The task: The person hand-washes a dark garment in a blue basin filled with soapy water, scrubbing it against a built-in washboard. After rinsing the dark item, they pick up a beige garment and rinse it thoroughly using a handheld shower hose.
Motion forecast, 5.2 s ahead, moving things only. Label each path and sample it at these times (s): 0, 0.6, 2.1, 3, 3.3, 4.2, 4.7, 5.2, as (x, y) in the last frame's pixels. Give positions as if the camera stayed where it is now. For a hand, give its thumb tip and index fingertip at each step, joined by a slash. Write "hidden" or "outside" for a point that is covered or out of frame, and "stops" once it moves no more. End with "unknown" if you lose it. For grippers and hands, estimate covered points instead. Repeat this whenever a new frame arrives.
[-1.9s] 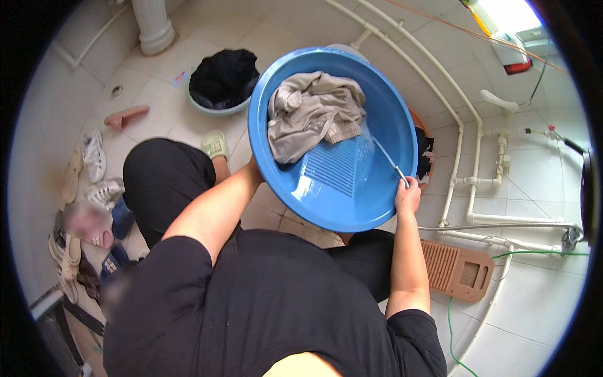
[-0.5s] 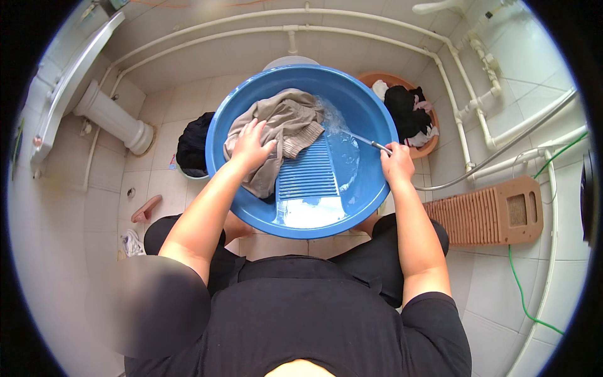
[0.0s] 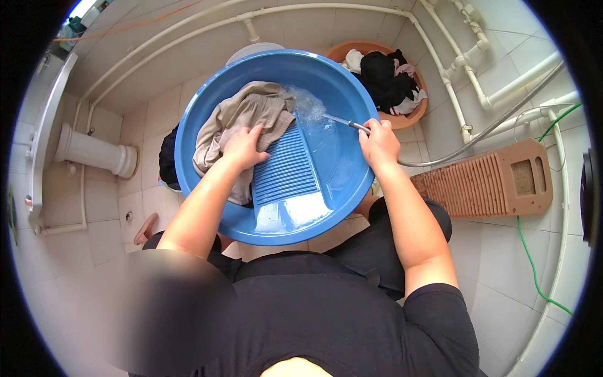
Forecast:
beige garment: (240, 121) (245, 124) (220, 113) (245, 137) (227, 89) (250, 148) (267, 143) (221, 101)
left hand: (265, 156)/(261, 129) (235, 136)/(237, 118) (144, 84)/(153, 53) (251, 124)/(249, 117) (195, 41)/(212, 41) (202, 151)/(198, 152) (288, 152)/(279, 120) (174, 40)/(191, 34)

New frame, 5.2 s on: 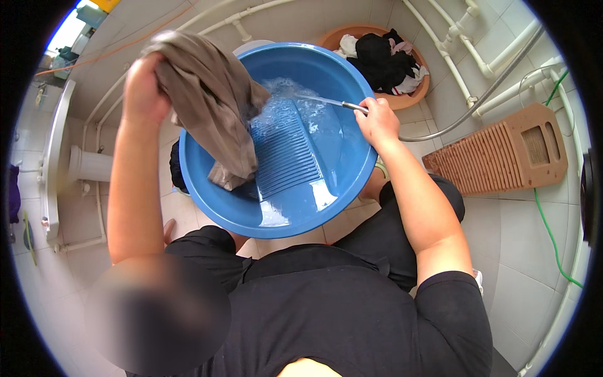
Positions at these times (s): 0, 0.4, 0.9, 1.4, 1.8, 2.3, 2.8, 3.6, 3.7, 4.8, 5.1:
beige garment: (215, 102) (202, 109) (246, 146) (246, 132) (247, 132) (246, 136) (208, 84) (244, 133) (242, 132) (245, 127) (245, 127)
left hand: (155, 52)/(171, 43) (147, 72)/(149, 60) (248, 164)/(246, 153) (251, 161)/(250, 145) (251, 162)/(251, 145) (234, 145)/(237, 136) (127, 25)/(127, 16) (253, 181)/(253, 166) (253, 180)/(254, 166) (258, 170)/(254, 159) (256, 169)/(253, 157)

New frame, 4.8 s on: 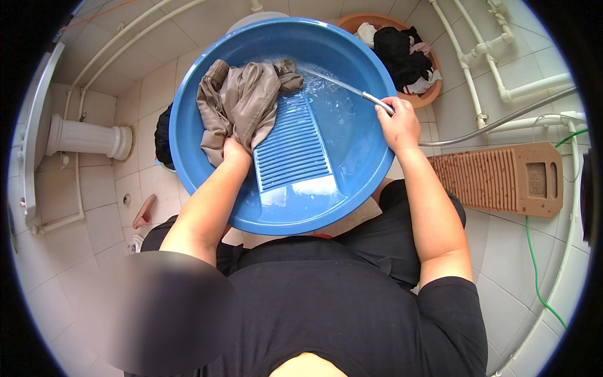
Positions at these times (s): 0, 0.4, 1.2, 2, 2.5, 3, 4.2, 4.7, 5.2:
beige garment: (243, 102) (243, 102) (242, 101) (244, 100) (243, 100) (243, 100) (250, 80) (260, 87) (263, 87)
left hand: (252, 151)/(249, 138) (250, 149)/(247, 136) (250, 148)/(247, 135) (250, 149)/(247, 136) (250, 149)/(247, 137) (231, 147)/(232, 140) (195, 73)/(183, 59) (238, 158)/(241, 130) (247, 147)/(241, 126)

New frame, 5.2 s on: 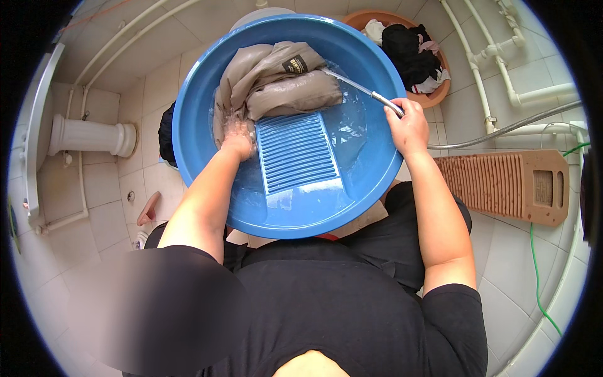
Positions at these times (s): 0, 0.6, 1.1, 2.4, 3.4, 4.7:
beige garment: (269, 85) (264, 92) (255, 100) (237, 137) (251, 86) (247, 97)
left hand: (252, 146)/(247, 124) (240, 173)/(241, 160) (271, 101)/(268, 81) (241, 110)/(240, 93) (254, 141)/(245, 119) (245, 164)/(254, 150)

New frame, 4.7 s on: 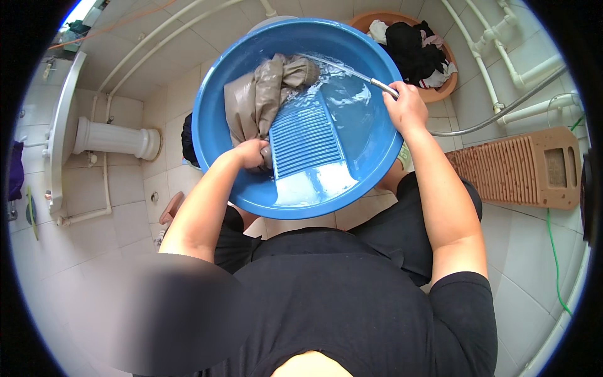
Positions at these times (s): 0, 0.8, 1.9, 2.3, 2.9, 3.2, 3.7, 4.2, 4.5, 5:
beige garment: (259, 99) (209, 62) (265, 91) (263, 89) (261, 106) (262, 111) (263, 115) (256, 114) (260, 124) (244, 144)
left hand: (259, 160)/(268, 148) (83, 31)/(84, 24) (263, 149)/(259, 129) (261, 146)/(260, 131) (270, 100)/(262, 80) (264, 110)/(257, 97) (281, 85)/(275, 69) (294, 93)/(283, 77) (279, 76)/(270, 73) (244, 117)/(239, 97)

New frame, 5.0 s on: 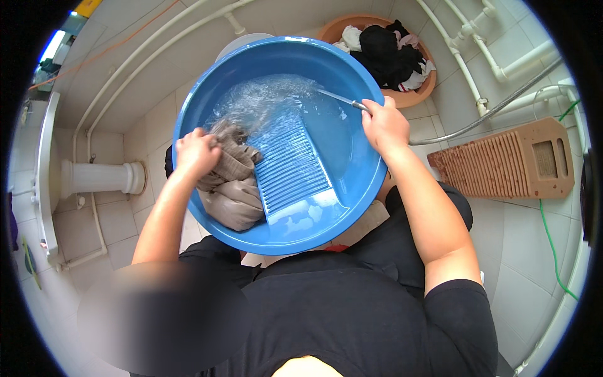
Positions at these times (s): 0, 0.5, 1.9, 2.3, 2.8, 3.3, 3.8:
beige garment: (230, 177) (240, 172) (241, 116) (256, 132) (245, 125) (258, 138) (264, 166)
left hand: (227, 150)/(219, 129) (251, 126)/(238, 112) (181, 94)/(203, 83) (269, 130)/(267, 97) (256, 107)/(248, 102) (275, 136)/(268, 124) (269, 150)/(260, 134)

